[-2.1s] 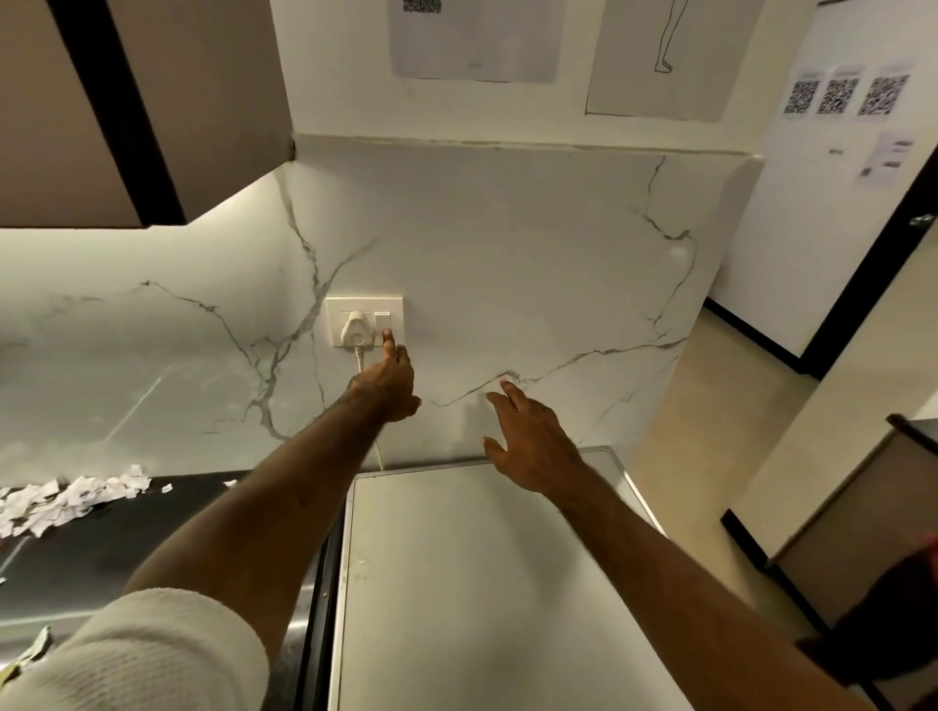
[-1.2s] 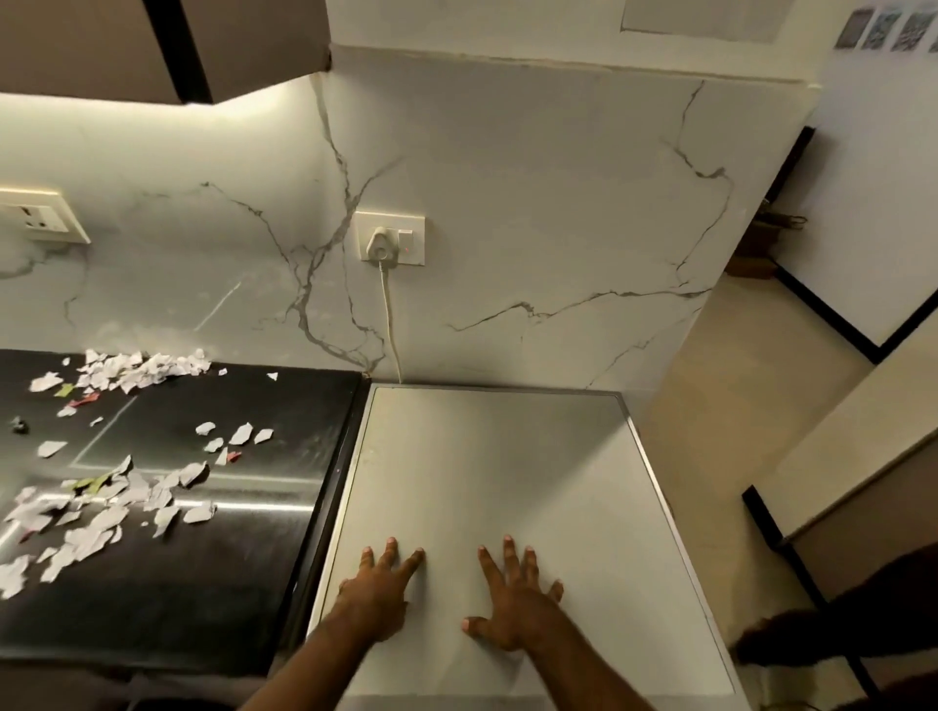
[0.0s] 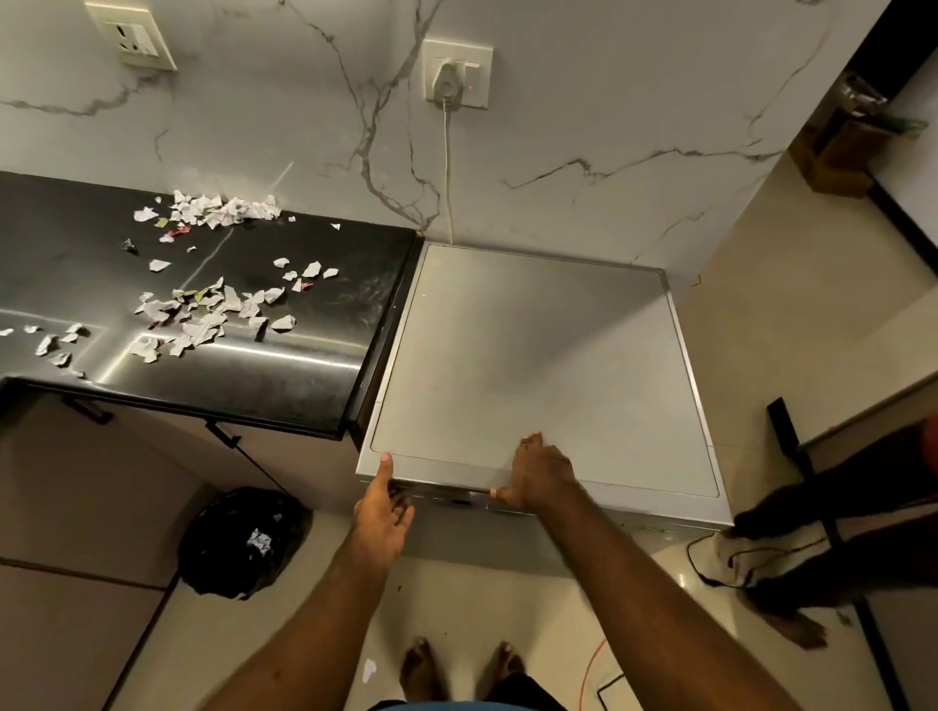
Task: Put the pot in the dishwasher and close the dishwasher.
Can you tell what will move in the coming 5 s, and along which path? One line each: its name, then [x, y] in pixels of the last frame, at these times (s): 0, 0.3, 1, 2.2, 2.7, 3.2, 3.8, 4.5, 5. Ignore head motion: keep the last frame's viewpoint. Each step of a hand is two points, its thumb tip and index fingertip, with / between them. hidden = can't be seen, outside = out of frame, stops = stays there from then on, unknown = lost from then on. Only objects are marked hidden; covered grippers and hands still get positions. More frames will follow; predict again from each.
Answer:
left hand: [395, 456]/[403, 479] [395, 471]/[395, 487] [392, 469]/[396, 479] [390, 465]/[398, 474] [389, 464]/[401, 473] [390, 468]/[401, 479] [387, 470]/[406, 490] [460, 494]/[467, 433] [458, 489]/[468, 430]
right hand: [493, 487]/[534, 429] [489, 487]/[531, 429] [492, 480]/[531, 425] [492, 489]/[532, 430] [492, 489]/[532, 429] [495, 488]/[532, 430] [492, 488]/[531, 431] [652, 489]/[649, 517] [631, 521]/[660, 511]

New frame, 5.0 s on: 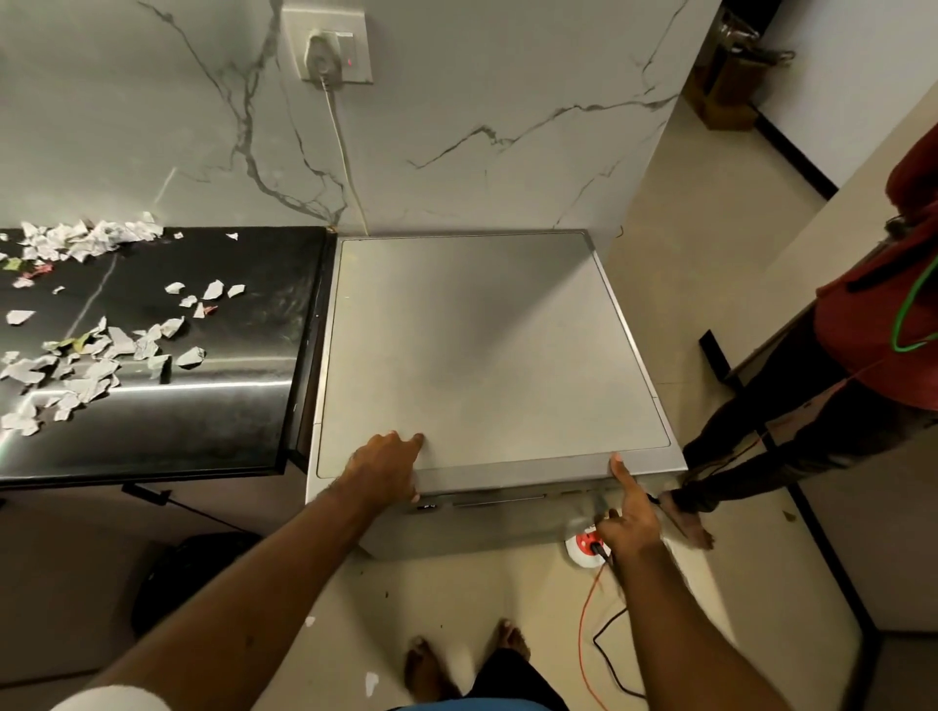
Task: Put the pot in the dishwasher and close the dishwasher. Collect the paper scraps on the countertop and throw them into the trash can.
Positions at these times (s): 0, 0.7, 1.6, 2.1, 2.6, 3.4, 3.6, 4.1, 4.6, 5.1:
left hand: [418, 498]/[418, 433] [409, 492]/[417, 433] [409, 489]/[414, 440] [409, 489]/[413, 439] [409, 491]/[412, 442] [408, 470]/[413, 437] [410, 469]/[418, 428] [415, 485]/[405, 428] [308, 512]/[265, 484] [153, 509]/[120, 482]
right hand: [594, 488]/[619, 471] [493, 462]/[528, 414] [494, 464]/[527, 414] [495, 465]/[527, 412] [493, 465]/[527, 411] [495, 467]/[525, 417] [495, 467]/[526, 420] [490, 460]/[500, 405] [344, 492]/[340, 436] [169, 501]/[165, 449]

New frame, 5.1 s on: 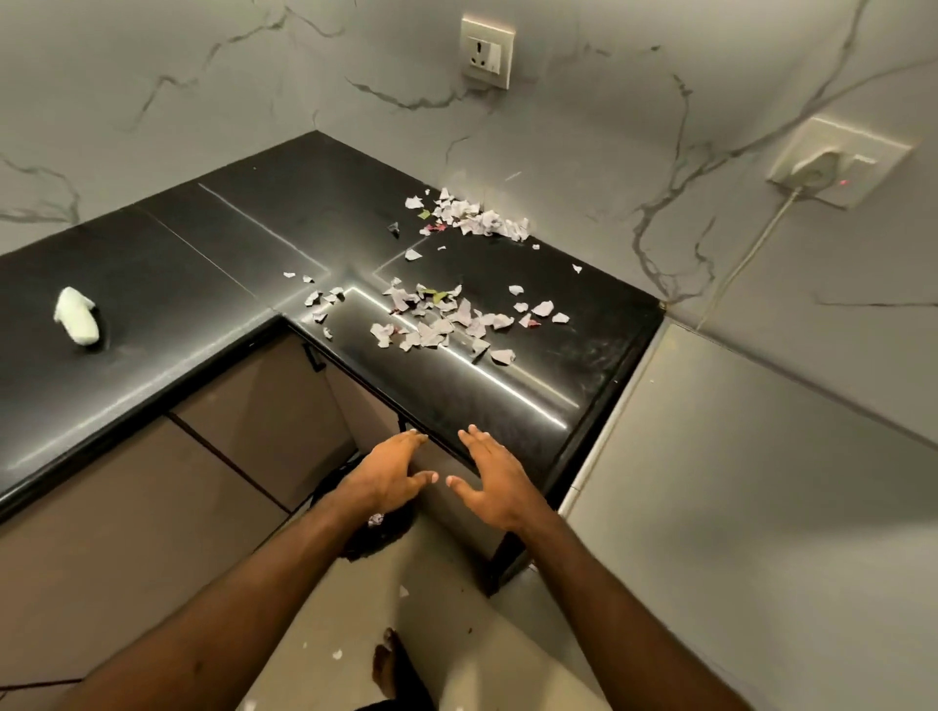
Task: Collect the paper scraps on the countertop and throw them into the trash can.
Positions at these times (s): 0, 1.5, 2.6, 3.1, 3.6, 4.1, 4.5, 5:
pile of torn paper scraps: [437, 317] [444, 304] [447, 299] [450, 303] [443, 304] [433, 297] [445, 300] [446, 297]
left hand: [436, 475]/[422, 431] [361, 267]/[334, 247] [379, 261]/[389, 264] [421, 321]/[396, 255] [430, 317]/[400, 268] [419, 321]/[405, 269] [428, 319]/[406, 267] [438, 309]/[406, 264]
right hand: [450, 478]/[464, 429] [386, 328]/[391, 305] [388, 314]/[381, 300] [457, 328]/[482, 298] [451, 302]/[487, 283] [430, 310]/[447, 280] [516, 285]/[545, 277] [471, 272]/[485, 258]

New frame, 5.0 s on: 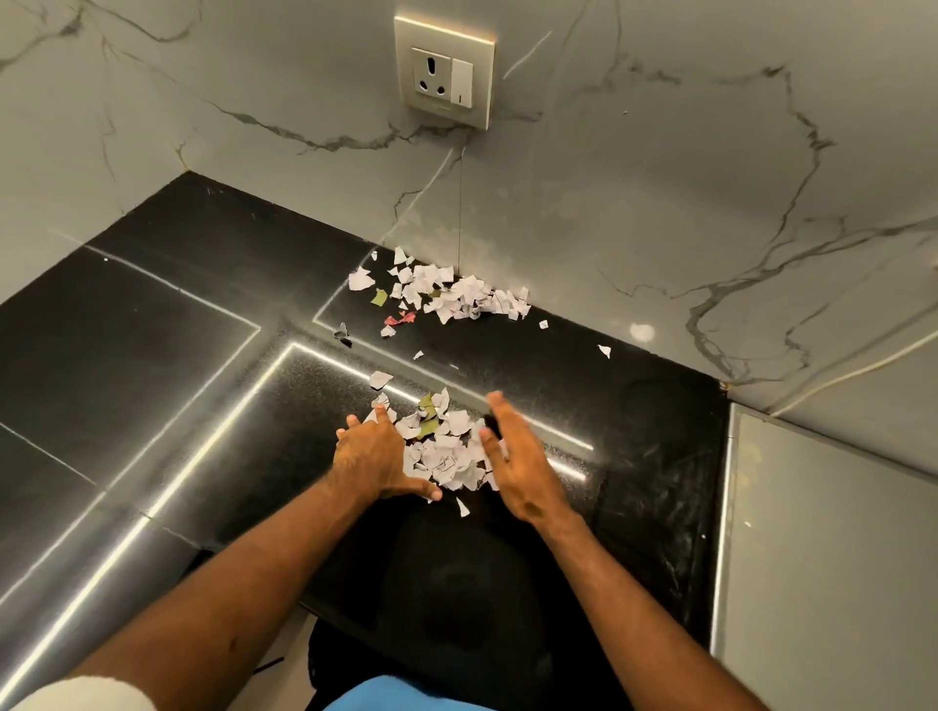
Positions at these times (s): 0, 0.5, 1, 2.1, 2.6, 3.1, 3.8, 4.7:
pile of torn paper scraps: [444, 444] [454, 446] [457, 443] [447, 437] [452, 437] [435, 428] stops
left hand: [446, 497]/[376, 408] [442, 493]/[384, 430] [443, 487]/[387, 411] [369, 440]/[322, 365] [367, 441]/[339, 393] [370, 434]/[334, 374] [369, 439]/[343, 397] [363, 436]/[341, 382]
right hand: [483, 429]/[493, 391] [539, 362]/[549, 338] [490, 304]/[495, 282] [461, 365]/[449, 348] [416, 286]/[417, 262] [406, 368]/[393, 352] [411, 350]/[405, 333] [343, 303]/[343, 291]

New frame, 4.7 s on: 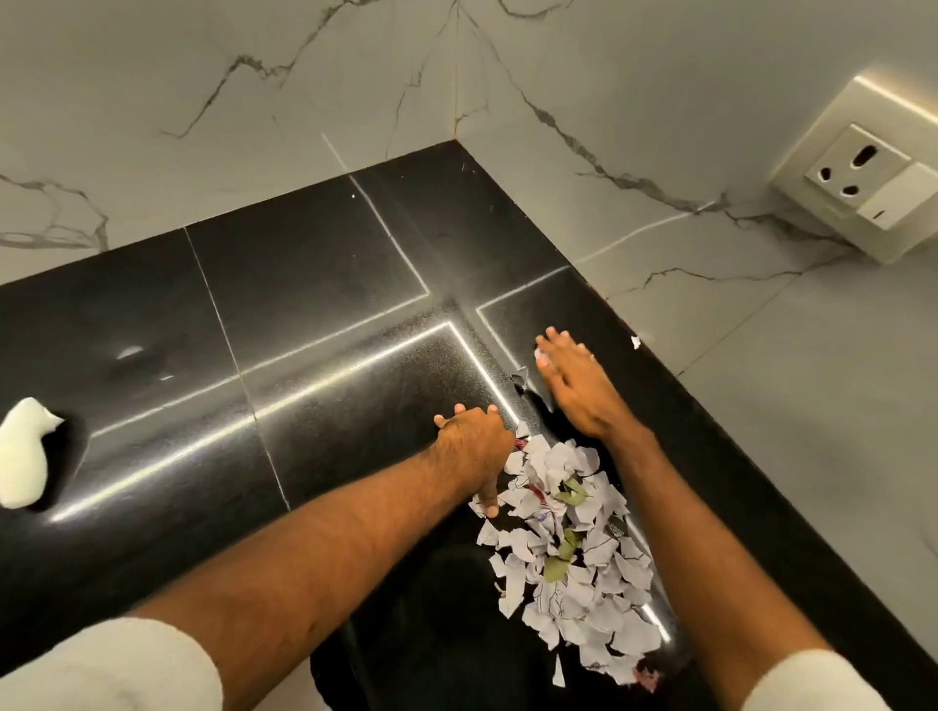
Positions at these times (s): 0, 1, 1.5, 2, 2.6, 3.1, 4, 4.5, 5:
pile of torn paper scraps: [569, 550] [565, 549] [545, 575] [547, 592] [538, 611] [542, 616] [549, 612] [556, 594] [561, 578]
left hand: [493, 514]/[495, 432] [503, 520]/[479, 433] [500, 520]/[504, 406] [507, 585]/[499, 491] [510, 619]/[493, 513] [532, 645]/[509, 530] outside/[543, 604] [542, 695]/[562, 610] [542, 677]/[559, 646]
right hand: [543, 356]/[544, 335] [593, 356]/[621, 332] [531, 500]/[526, 458] [532, 487]/[545, 441] [545, 548]/[526, 518] [622, 641]/[623, 580] outside/[596, 649] outside/[569, 643] [541, 688]/[553, 666]

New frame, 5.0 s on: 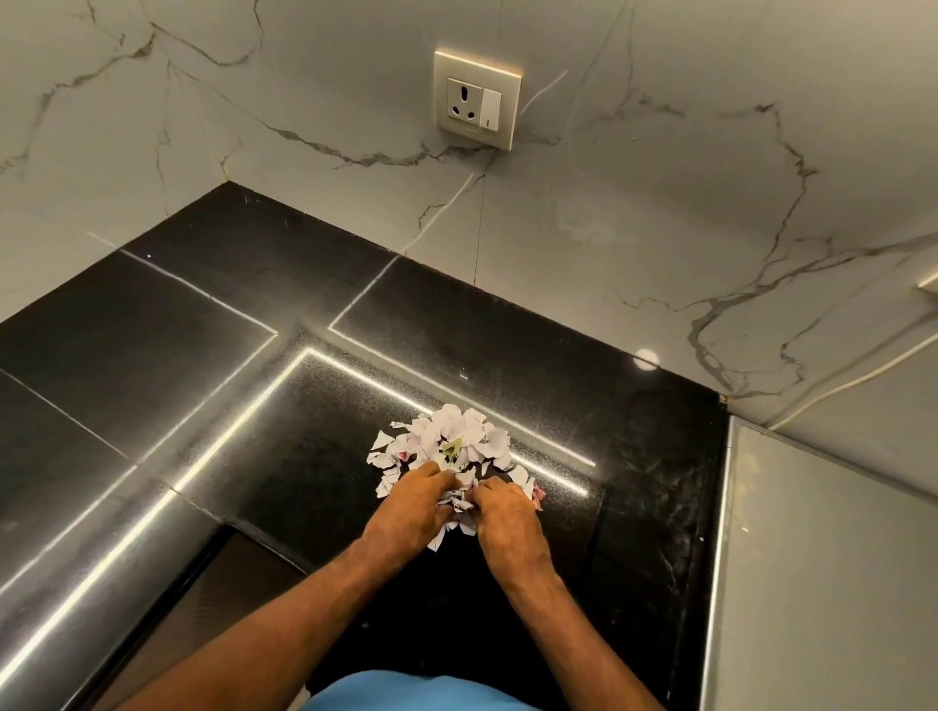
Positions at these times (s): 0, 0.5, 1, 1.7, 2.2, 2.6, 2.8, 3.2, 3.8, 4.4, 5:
pile of torn paper scraps: [451, 447] [453, 440] [448, 428] stops
small bunch of paper scraps: [459, 501] [461, 498] [461, 493] [344, 611] [313, 653] [329, 648] [336, 646] [346, 643] hidden hidden hidden
left hand: [456, 502]/[461, 480] [463, 500]/[457, 478] [465, 493]/[456, 474] [339, 632]/[331, 602] [308, 661]/[303, 645] unknown
right hand: [458, 508]/[463, 496] [472, 506]/[467, 490] [472, 492]/[475, 473] [351, 622]/[349, 602] [311, 659]/[306, 657] unknown

